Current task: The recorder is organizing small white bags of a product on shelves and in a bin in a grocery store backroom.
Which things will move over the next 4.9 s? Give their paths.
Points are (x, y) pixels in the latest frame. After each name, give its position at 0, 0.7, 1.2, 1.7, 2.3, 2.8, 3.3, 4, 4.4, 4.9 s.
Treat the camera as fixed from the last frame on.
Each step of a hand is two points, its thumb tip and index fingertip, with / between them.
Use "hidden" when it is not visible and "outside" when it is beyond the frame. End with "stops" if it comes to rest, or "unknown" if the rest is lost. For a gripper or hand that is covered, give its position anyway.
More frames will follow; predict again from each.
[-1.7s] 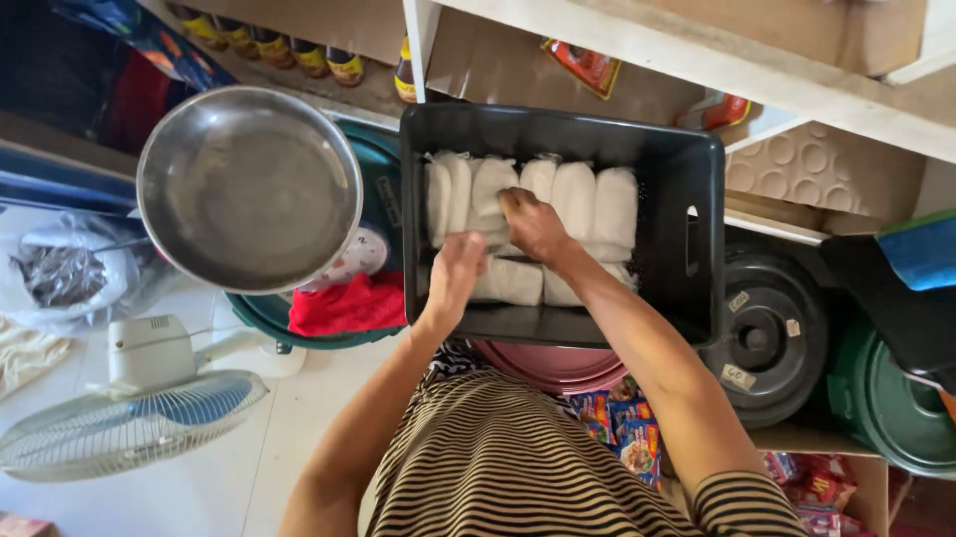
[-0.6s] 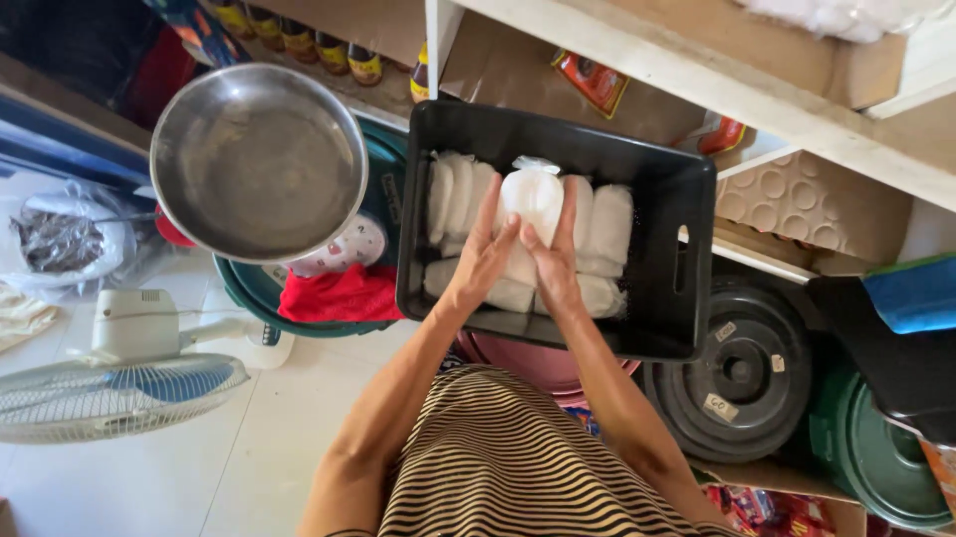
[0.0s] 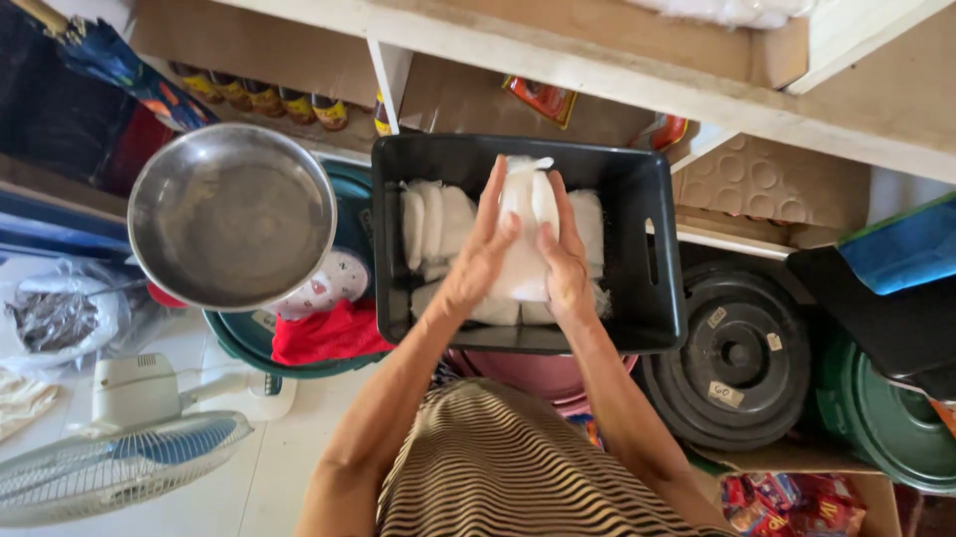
small white plastic bags of powder: (524, 231) (534, 209) (548, 209) (545, 198) (529, 202) (523, 200) (519, 175) (586, 134) (648, 22) outside
left hand: (517, 215)/(502, 160) (538, 204)/(497, 147) (546, 196)/(516, 135) (547, 186)/(511, 126) (537, 163)/(535, 134) (503, 129)/(518, 120) (478, 103)/(498, 95) (574, 33)/(598, 48) (624, 57)/outside outside
right hand: (542, 228)/(553, 177) (583, 225)/(586, 174) (652, 216)/(596, 135) (613, 213)/(600, 153) (575, 225)/(546, 233) (530, 249)/(534, 225) (511, 250)/(578, 170) (578, 156)/(585, 107) (674, 3)/outside outside

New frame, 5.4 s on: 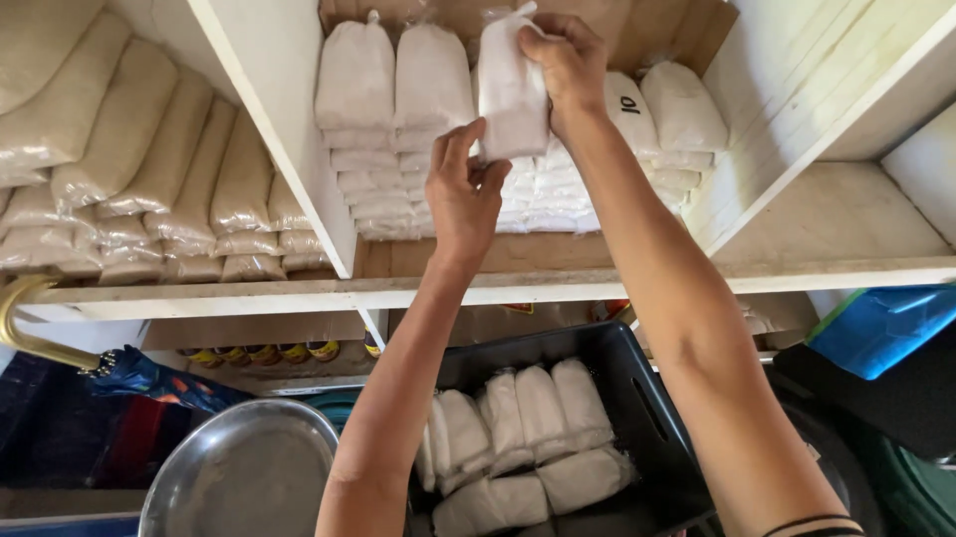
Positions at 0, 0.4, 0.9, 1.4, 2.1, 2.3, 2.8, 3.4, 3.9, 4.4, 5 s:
small white knotted bags of powder: (439, 436) (439, 436) (439, 436) (439, 436) (439, 436) (439, 436) (439, 436) (439, 436) (405, 445) (398, 443) (418, 462)
left hand: (505, 166)/(484, 122) (501, 142)/(489, 118) (499, 134)/(493, 114) (517, 153)/(503, 104) (509, 199)/(501, 163) (502, 318)/(491, 282) (454, 459)/(436, 429) (449, 476)/(421, 461) (426, 468)/(427, 469) (421, 472)/(424, 472) (450, 453)/(433, 430)
right hand: (524, 34)/(530, 20) (517, 38)/(523, 25) (486, 66)/(489, 31) (485, 73)/(481, 40) (570, 133)/(574, 140) (557, 272)/(553, 256) (497, 421)/(496, 417) (431, 439)/(427, 432) (402, 434)/(402, 411) (409, 434)/(414, 422) (459, 434)/(461, 419)

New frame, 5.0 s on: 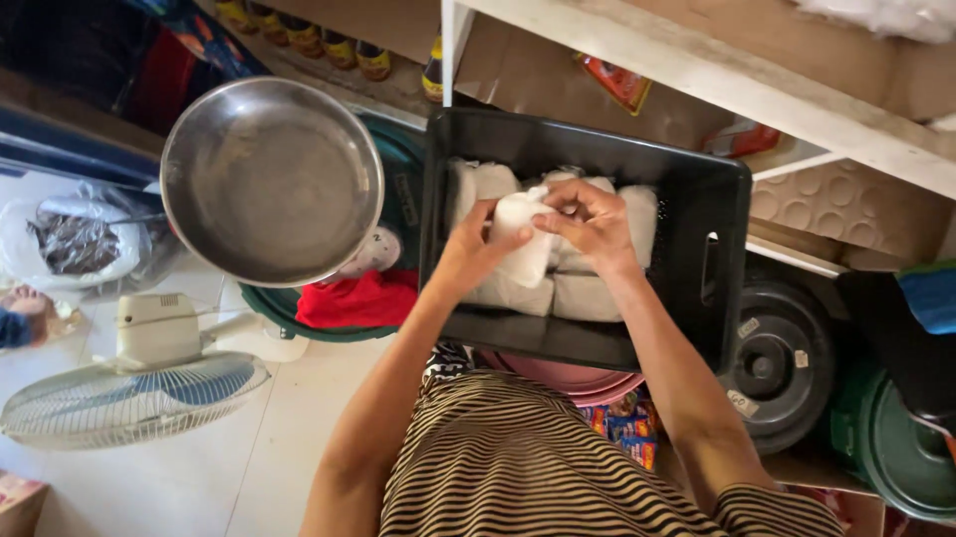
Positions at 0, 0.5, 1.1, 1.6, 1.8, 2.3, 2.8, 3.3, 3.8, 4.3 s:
small white knotted bags of powder: (521, 237) (631, 302) (653, 317) (642, 286) (662, 285) (682, 270) (708, 301) (717, 318) (760, 366) (768, 376)
left hand: (527, 235)/(508, 203) (537, 208)/(549, 201) (549, 215)/(529, 155) (559, 203)/(542, 150) (564, 202)/(551, 147) (585, 214)/(561, 147) (603, 248)/(588, 162) (612, 272)/(597, 220) (620, 312)/(621, 253) (623, 326)/(636, 272)
right hand: (539, 218)/(548, 203) (542, 258)/(564, 189) (556, 245)/(583, 194) (611, 231)/(609, 171) (597, 228)/(614, 171) (599, 225)/(635, 171) (599, 204)/(613, 169) (659, 188)/(628, 172) (628, 208)/(639, 185) (685, 218)/(651, 200)

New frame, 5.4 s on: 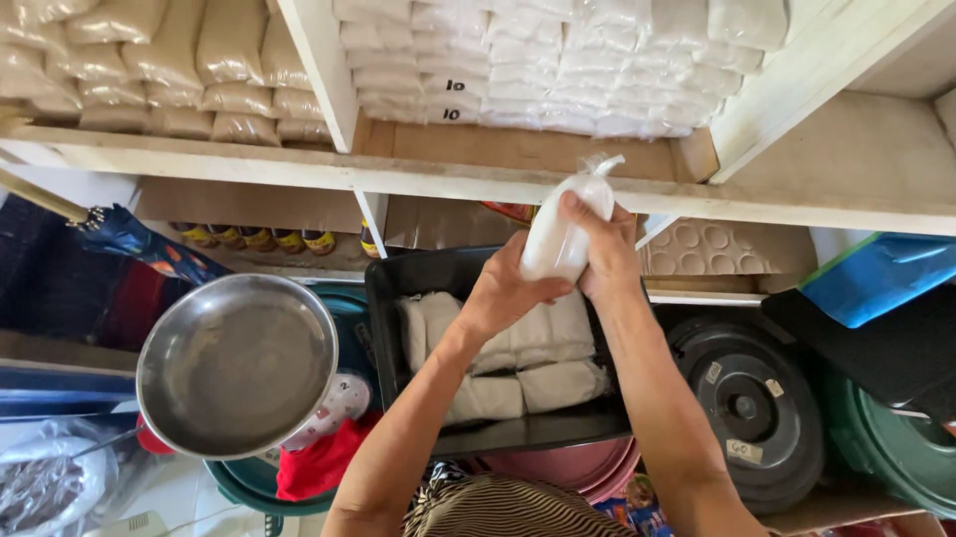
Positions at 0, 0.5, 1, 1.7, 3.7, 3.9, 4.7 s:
small white knotted bags of powder: (566, 231) (580, 236) (610, 175) outside hidden hidden hidden
left hand: (567, 282)/(551, 246) (587, 289)/(584, 248) (577, 212)/(552, 164) (570, 37)/outside unknown
right hand: (572, 199)/(564, 194) (584, 185)/(579, 170) (619, 175)/(612, 153) outside unknown

